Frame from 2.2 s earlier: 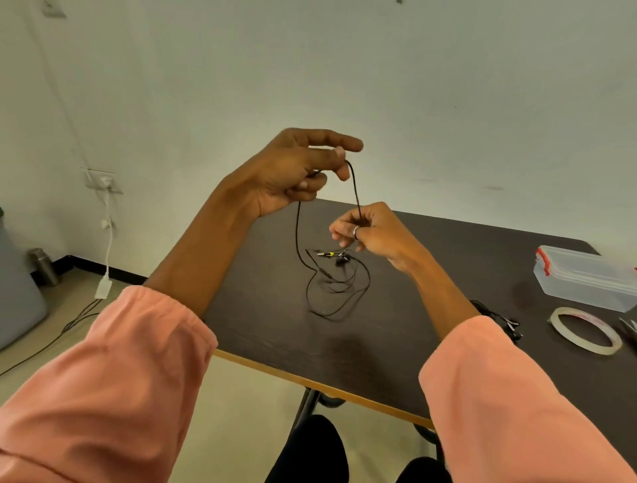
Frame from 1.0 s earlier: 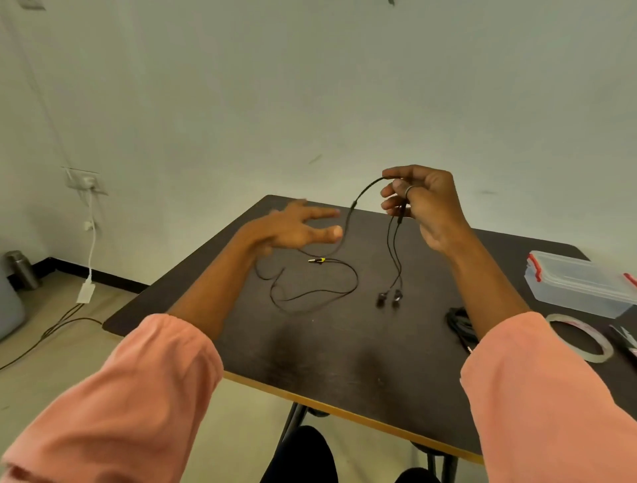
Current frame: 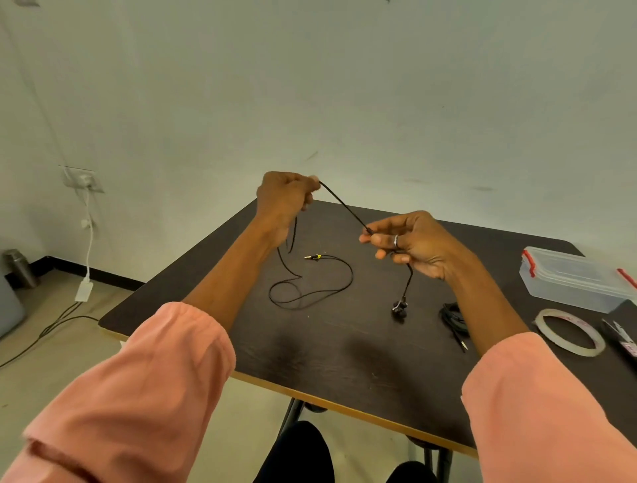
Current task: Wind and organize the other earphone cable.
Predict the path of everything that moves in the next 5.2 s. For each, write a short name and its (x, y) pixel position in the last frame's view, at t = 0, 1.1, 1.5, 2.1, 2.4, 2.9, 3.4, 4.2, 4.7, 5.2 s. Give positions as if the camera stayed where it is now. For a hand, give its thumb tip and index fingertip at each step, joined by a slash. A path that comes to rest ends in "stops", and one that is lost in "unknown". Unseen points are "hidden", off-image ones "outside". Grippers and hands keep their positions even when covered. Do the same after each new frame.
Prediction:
black earphones with yellow-tagged plug: (338, 201) (345, 194) (338, 211) (346, 282) (365, 277) (357, 275) (364, 275) (376, 288) (363, 295) (372, 294)
left hand: (318, 181)/(319, 190) (337, 196)/(335, 196) (290, 211)/(289, 225) (324, 202)/(321, 214) (304, 201)/(302, 215) (334, 210)/(331, 225) (305, 204)/(305, 222) (314, 238)/(316, 256) (329, 241)/(330, 259) (335, 235)/(339, 251)
right hand: (374, 240)/(367, 235) (381, 199)/(371, 204) (426, 217)/(421, 219) (368, 197)/(360, 201) (427, 202)/(417, 203) (340, 218)/(338, 221) (425, 224)/(420, 232) (421, 221)/(409, 225) (363, 301)/(336, 242) (344, 251)/(341, 246)

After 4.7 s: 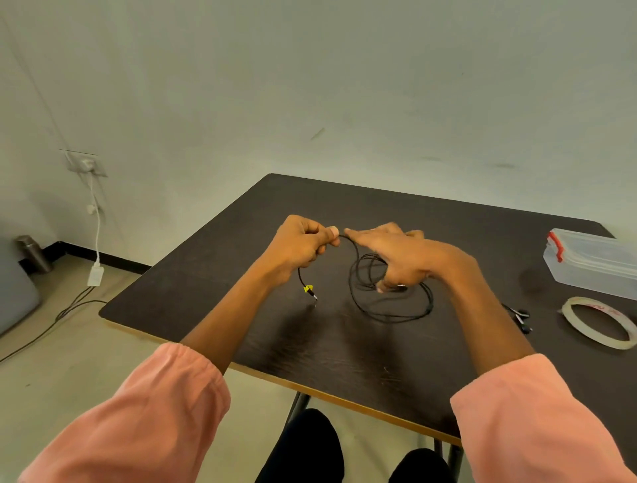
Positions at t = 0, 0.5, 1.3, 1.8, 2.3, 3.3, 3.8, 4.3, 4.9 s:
black earphones with yellow-tagged plug: (373, 284) (383, 282) (358, 265) (333, 261) (364, 279) (331, 250) (359, 268) (362, 269) (358, 263)
left hand: (337, 226)/(338, 245) (343, 219)/(348, 236) (337, 235)/(345, 217) (320, 231)/(318, 217) (343, 259)/(353, 236) (326, 231)/(327, 206) (340, 257)/(350, 230) (343, 241)/(361, 239) (339, 242)/(357, 244)
right hand: (373, 290)/(344, 227) (353, 236)/(349, 231) (365, 247)/(358, 241) (339, 264)/(336, 264) (355, 239)/(353, 238) (333, 256)/(327, 259) (350, 244)/(350, 241) (367, 223)/(366, 225) (370, 220)/(370, 228)

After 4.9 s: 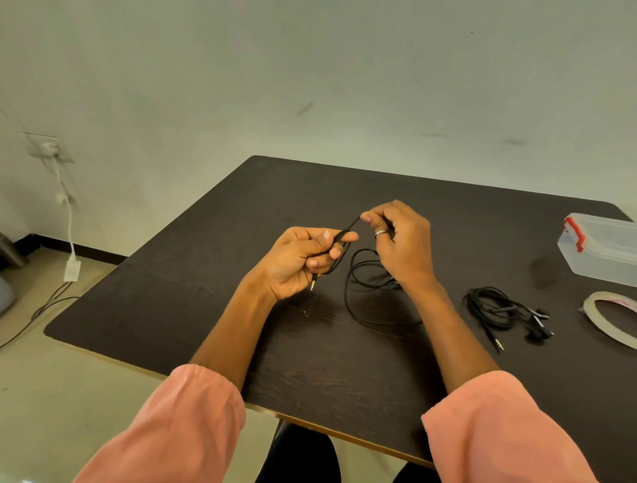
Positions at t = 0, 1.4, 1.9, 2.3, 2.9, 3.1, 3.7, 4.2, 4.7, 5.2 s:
black earphones with yellow-tagged plug: (353, 261) (365, 260) (335, 238) (298, 229) (330, 232) (350, 235) (303, 221) (301, 227) (318, 235) (297, 229)
left hand: (331, 236)/(352, 239) (330, 238)/(349, 230) (320, 220)/(346, 223) (293, 211)/(306, 202) (321, 230)/(334, 216) (343, 237)/(357, 236) (286, 206)/(305, 210) (285, 209)/(304, 213) (305, 213)/(326, 223) (291, 213)/(307, 207)
right hand: (367, 209)/(367, 219) (377, 202)/(371, 191) (364, 212)/(359, 218) (315, 254)/(317, 248) (342, 222)/(344, 233) (372, 205)/(374, 222) (400, 201)/(391, 194) (433, 205)/(449, 211) (346, 220)/(337, 217) (322, 267)/(327, 270)

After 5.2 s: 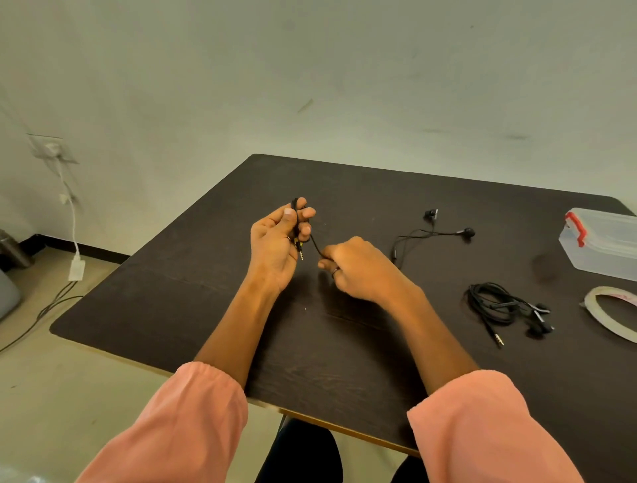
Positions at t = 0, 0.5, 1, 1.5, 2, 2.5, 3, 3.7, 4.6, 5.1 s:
black earphones with yellow-tagged plug: (298, 227) (330, 237) (348, 245) (320, 225) (299, 219) (349, 252) (342, 244) (336, 243) (339, 249) (344, 243)
left hand: (291, 211)/(308, 205) (328, 235)/(340, 234) (338, 227)/(361, 233) (300, 204)/(322, 207) (297, 216)/(312, 209) (344, 225)/(353, 248) (332, 218)/(343, 235) (328, 217)/(337, 231) (330, 220)/(342, 232) (333, 222)/(338, 236)
right hand: (322, 264)/(328, 268) (337, 241)/(329, 234) (360, 212)/(362, 217) (353, 223)/(347, 227) (321, 258)/(322, 260) (347, 234)/(346, 233) (355, 236)/(354, 226) (338, 240)/(336, 236) (340, 237)/(345, 219) (357, 226)/(351, 220)

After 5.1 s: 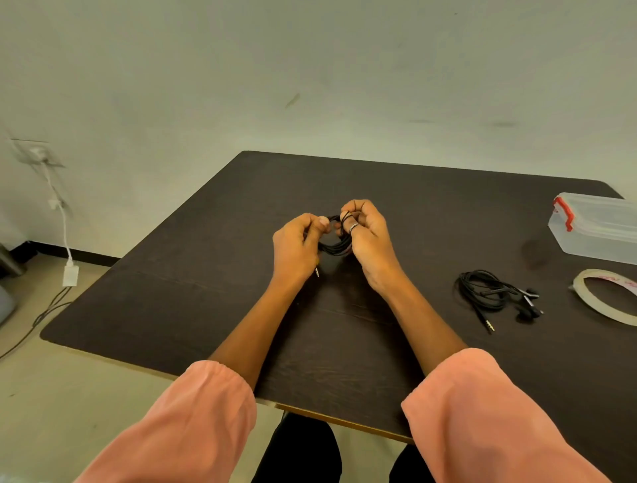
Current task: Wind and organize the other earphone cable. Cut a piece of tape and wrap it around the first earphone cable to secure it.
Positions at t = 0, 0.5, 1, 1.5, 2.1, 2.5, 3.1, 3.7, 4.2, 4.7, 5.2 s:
black earphones with yellow-tagged plug: (335, 237) (341, 243) (338, 242) (351, 246) (346, 253) (350, 250) (397, 278) (386, 294) stops
roll of clear tape: (609, 297) (609, 297) (609, 297) (609, 297) (609, 297) (609, 297) (609, 297) (609, 297) (609, 297) (590, 287) (519, 247)
left hand: (323, 216)/(329, 229) (330, 224)/(324, 236) (330, 221)/(324, 228) (338, 228)/(335, 233) (331, 221)/(339, 231) (334, 220)/(345, 231) (385, 235)/(390, 261) (375, 263)/(371, 263) (371, 248)/(371, 255) (534, 271)/(533, 264) (514, 255)/(512, 242)
right hand: (348, 219)/(341, 214) (343, 219)/(336, 213) (344, 207)/(335, 217) (361, 212)/(344, 224) (362, 247)/(349, 239) (410, 264)/(374, 231) (412, 266)/(408, 259) (407, 280)/(406, 273) (432, 269)/(427, 269) (571, 306)/(586, 308) (524, 265)/(524, 259)

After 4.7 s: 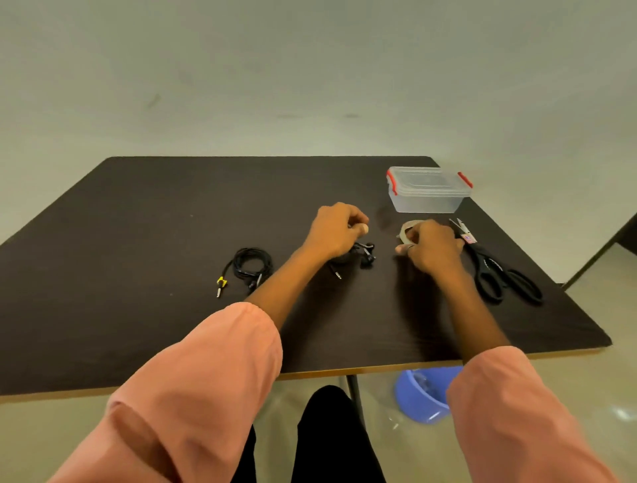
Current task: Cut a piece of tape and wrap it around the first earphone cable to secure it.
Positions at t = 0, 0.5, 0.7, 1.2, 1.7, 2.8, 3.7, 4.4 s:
roll of clear tape: (414, 233) (363, 211) (321, 202) (282, 216) (284, 214) (287, 217) (298, 211) (307, 214)
left hand: (364, 227)/(366, 222) (351, 216)/(350, 207) (308, 201)/(306, 198) (268, 222)/(269, 226) (274, 225)/(271, 222) (271, 225)/(263, 221) (276, 231)/(275, 216) (279, 218)/(278, 222)
right hand: (396, 248)/(405, 248) (358, 223)/(358, 218) (314, 209)/(314, 206) (285, 219)/(280, 216) (285, 217)/(280, 214) (282, 220)/(280, 215) (299, 221)/(294, 216) (311, 218)/(300, 205)

